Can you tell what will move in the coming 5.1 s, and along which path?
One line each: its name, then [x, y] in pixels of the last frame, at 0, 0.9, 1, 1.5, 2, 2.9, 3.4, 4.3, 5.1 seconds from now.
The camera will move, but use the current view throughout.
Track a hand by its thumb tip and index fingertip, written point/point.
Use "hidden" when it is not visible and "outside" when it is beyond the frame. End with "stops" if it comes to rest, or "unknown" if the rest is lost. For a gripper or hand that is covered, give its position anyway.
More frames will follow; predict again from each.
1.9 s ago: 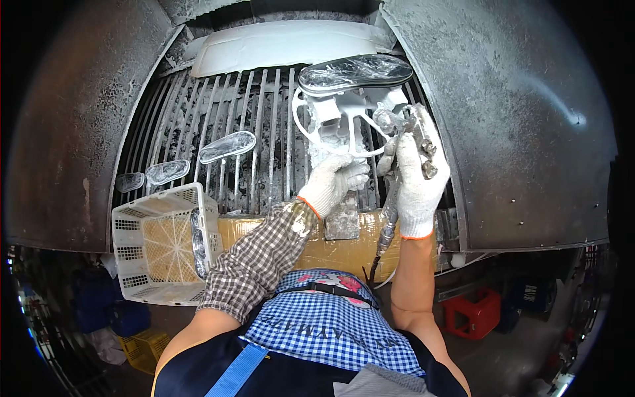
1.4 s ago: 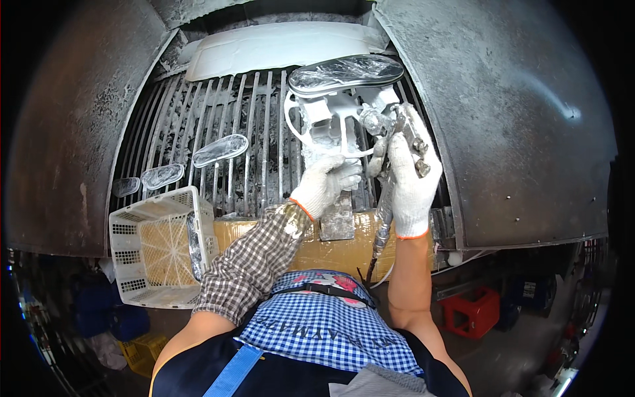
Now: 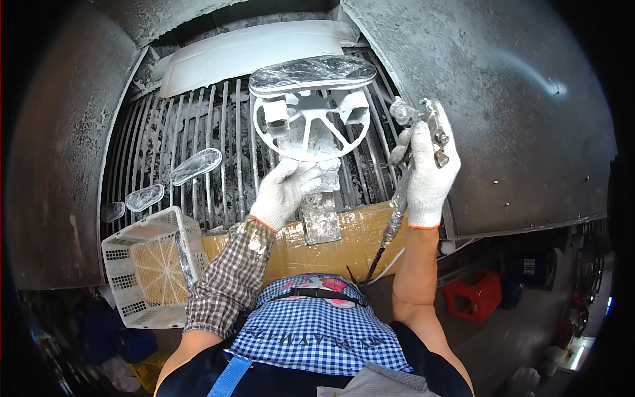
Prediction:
metal spray gun: [421, 127] [440, 136] [438, 141] [442, 158] [427, 162] [402, 144] [407, 137] [441, 148] [420, 147]
film-wrapped shoe sole: [313, 74] [319, 74] [319, 75] [324, 79] [326, 81] [321, 85] [320, 86] [321, 86] [317, 80]
left hand: [292, 161]/[307, 153] [265, 159]/[282, 148] [261, 157]/[278, 146] [277, 164]/[285, 160] [271, 157]/[286, 149] [240, 141]/[251, 138] [226, 126]/[239, 123] [227, 126]/[231, 128] [287, 163]/[300, 156]
right hand: [417, 126]/[427, 105] [436, 135]/[445, 113] [436, 141]/[444, 118] [442, 164]/[444, 136] [433, 166]/[435, 137] [404, 148]/[405, 121] [408, 137]/[409, 113] [443, 148]/[450, 126] [419, 153]/[427, 125]

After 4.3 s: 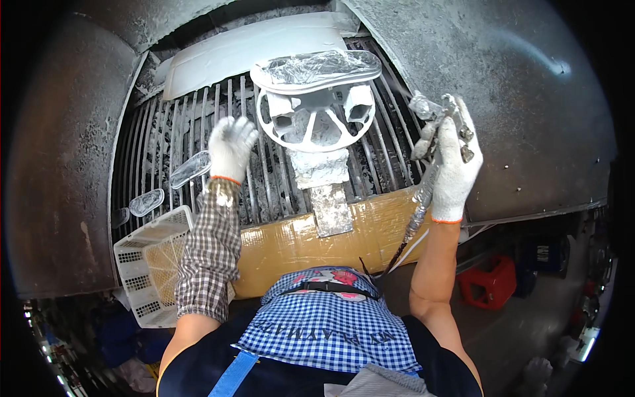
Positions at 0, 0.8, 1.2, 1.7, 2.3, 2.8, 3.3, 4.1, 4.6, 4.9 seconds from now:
metal spray gun: [443, 121] [421, 120] [441, 127] [433, 148] [418, 144] [381, 126] [401, 117] [401, 174] [410, 196] [407, 203]
film-wrapped shoe sole: [316, 69] [312, 65] [316, 65] [320, 70] [310, 66] [307, 68] [308, 67] [307, 64] stops
left hand: [229, 120]/[234, 122] [291, 152]/[304, 144] [277, 151]/[292, 139] [254, 144]/[264, 136] [292, 157]/[302, 147] [269, 151]/[282, 136] [249, 138]/[257, 133] [235, 123]/[239, 118] [305, 74]/[311, 76] [332, 71]/[318, 62]
right hand: [445, 119]/[451, 99] [420, 125]/[425, 98] [439, 130]/[446, 106] [438, 150]/[442, 122] [422, 152]/[421, 121] [384, 134]/[382, 105] [393, 124]/[401, 98] [395, 185]/[404, 155] [404, 202]/[414, 178] [401, 212]/[411, 187]

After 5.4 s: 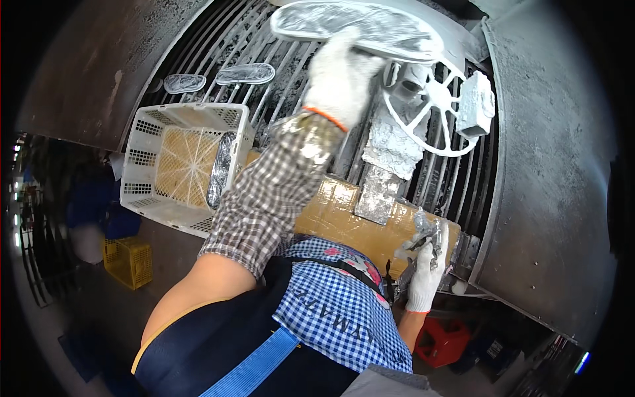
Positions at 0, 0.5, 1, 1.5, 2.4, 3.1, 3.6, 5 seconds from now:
metal spray gun: [427, 238] [407, 230] [411, 231] [401, 229] [409, 250] [404, 234] [428, 231] [431, 242]
film-wrapped shoe sole: [357, 30] [309, 133] [295, 103] stops
film-wrapped shoe sole: [220, 169] [220, 169] [220, 169] hidden hidden hidden [147, 152] [492, 82]
left hand: [353, 35]/[362, 30] [307, 131]/[310, 128] [322, 125]/[326, 128] [229, 153]/[229, 133] [327, 134]/[329, 122] [249, 131]/[251, 125] [111, 153]/[106, 138] [432, 31]/[428, 20]
right hand: [425, 243]/[440, 224] [392, 241]/[412, 215] [396, 237]/[409, 219] [392, 240]/[407, 218] [396, 255]/[420, 237] [395, 246]/[416, 230] [414, 232]/[435, 214] [422, 242]/[439, 228]

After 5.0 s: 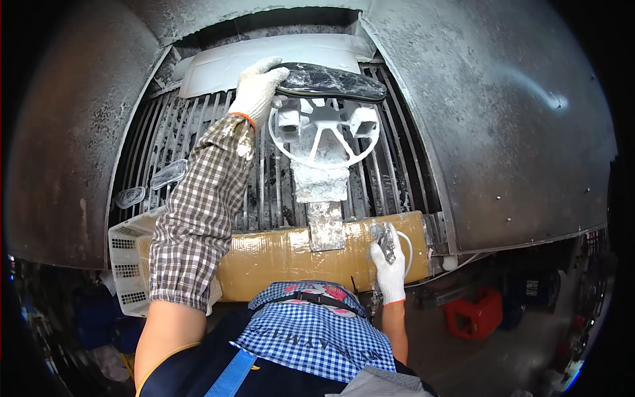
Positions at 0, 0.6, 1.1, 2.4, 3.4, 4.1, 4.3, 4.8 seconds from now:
metal spray gun: [385, 240] [384, 239] [372, 176] [363, 141] [404, 139] [424, 153] [436, 158] [433, 172]
left hand: [284, 70]/[282, 61] [274, 82]/[267, 77] [296, 159]/[300, 147] [313, 164]/[323, 158] [314, 166]/[327, 163] [284, 161]/[297, 157] [272, 156]/[288, 151] [298, 168]/[310, 166]
right hand: [374, 245]/[388, 224] [375, 242]/[387, 223] [367, 191]/[374, 154] [358, 154]/[370, 126] [396, 146]/[406, 123] [421, 158]/[429, 135] [432, 162]/[439, 139] [436, 182]/[435, 156]

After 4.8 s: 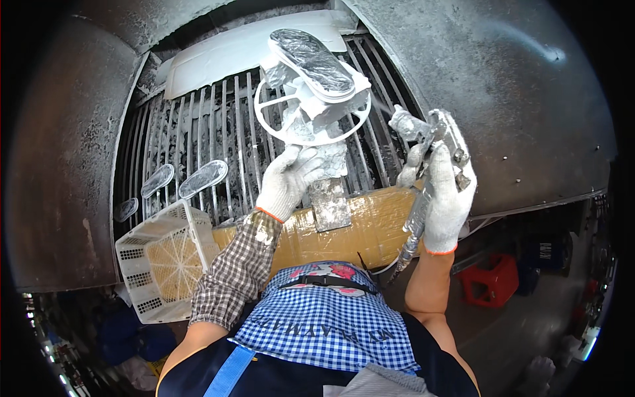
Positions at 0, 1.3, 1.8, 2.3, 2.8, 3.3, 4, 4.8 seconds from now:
metal spray gun: [433, 137] [378, 124] [406, 114] [399, 111] [424, 111] [425, 122] [443, 129] [431, 141]
left hand: [291, 150]/[304, 145] [249, 137]/[258, 132] [242, 132]/[250, 128] [285, 146]/[298, 140] [273, 143]/[286, 136] [256, 140]/[269, 131] [295, 148]/[308, 141] [260, 141]/[273, 133]
right hand: [437, 148]/[433, 120] [378, 136]/[377, 107] [402, 118]/[408, 94] [393, 121]/[398, 96] [425, 115]/[429, 92] [425, 126]/[428, 102] [445, 136]/[445, 110] [439, 149]/[432, 121]

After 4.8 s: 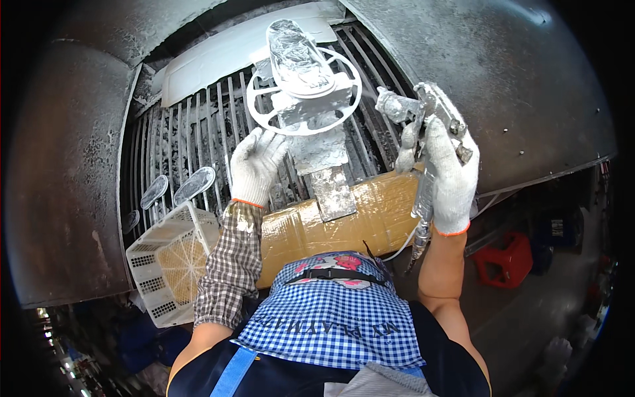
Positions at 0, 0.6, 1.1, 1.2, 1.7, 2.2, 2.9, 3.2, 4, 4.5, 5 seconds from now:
metal spray gun: [422, 115] [374, 102] [403, 72] [412, 77] [366, 126] [404, 165] [286, 16] [285, 46] [265, 46] [300, 24] [424, 115]
film-wrapped shoe sole: [300, 58] [291, 60] [288, 55] [289, 57] [289, 54] [257, 59] stops
left hand: [252, 137]/[265, 127] [263, 149]/[273, 142] [267, 141]/[281, 129] [262, 141]/[276, 129] [251, 136]/[261, 130] [299, 115]/[311, 108] [287, 168]/[296, 167] [279, 177]/[288, 175] [286, 166]/[295, 166] [288, 166]/[298, 163] [307, 141]/[321, 134]
right hand: [430, 123]/[420, 95] [380, 106]/[374, 81] [400, 75]/[402, 53] [403, 78]/[411, 55] [362, 134]/[365, 97] [403, 167]/[410, 142] [268, 6]/[271, 14] [264, 41]/[271, 48] [244, 48]/[257, 55] [281, 20]/[283, 15] [419, 116]/[424, 89]

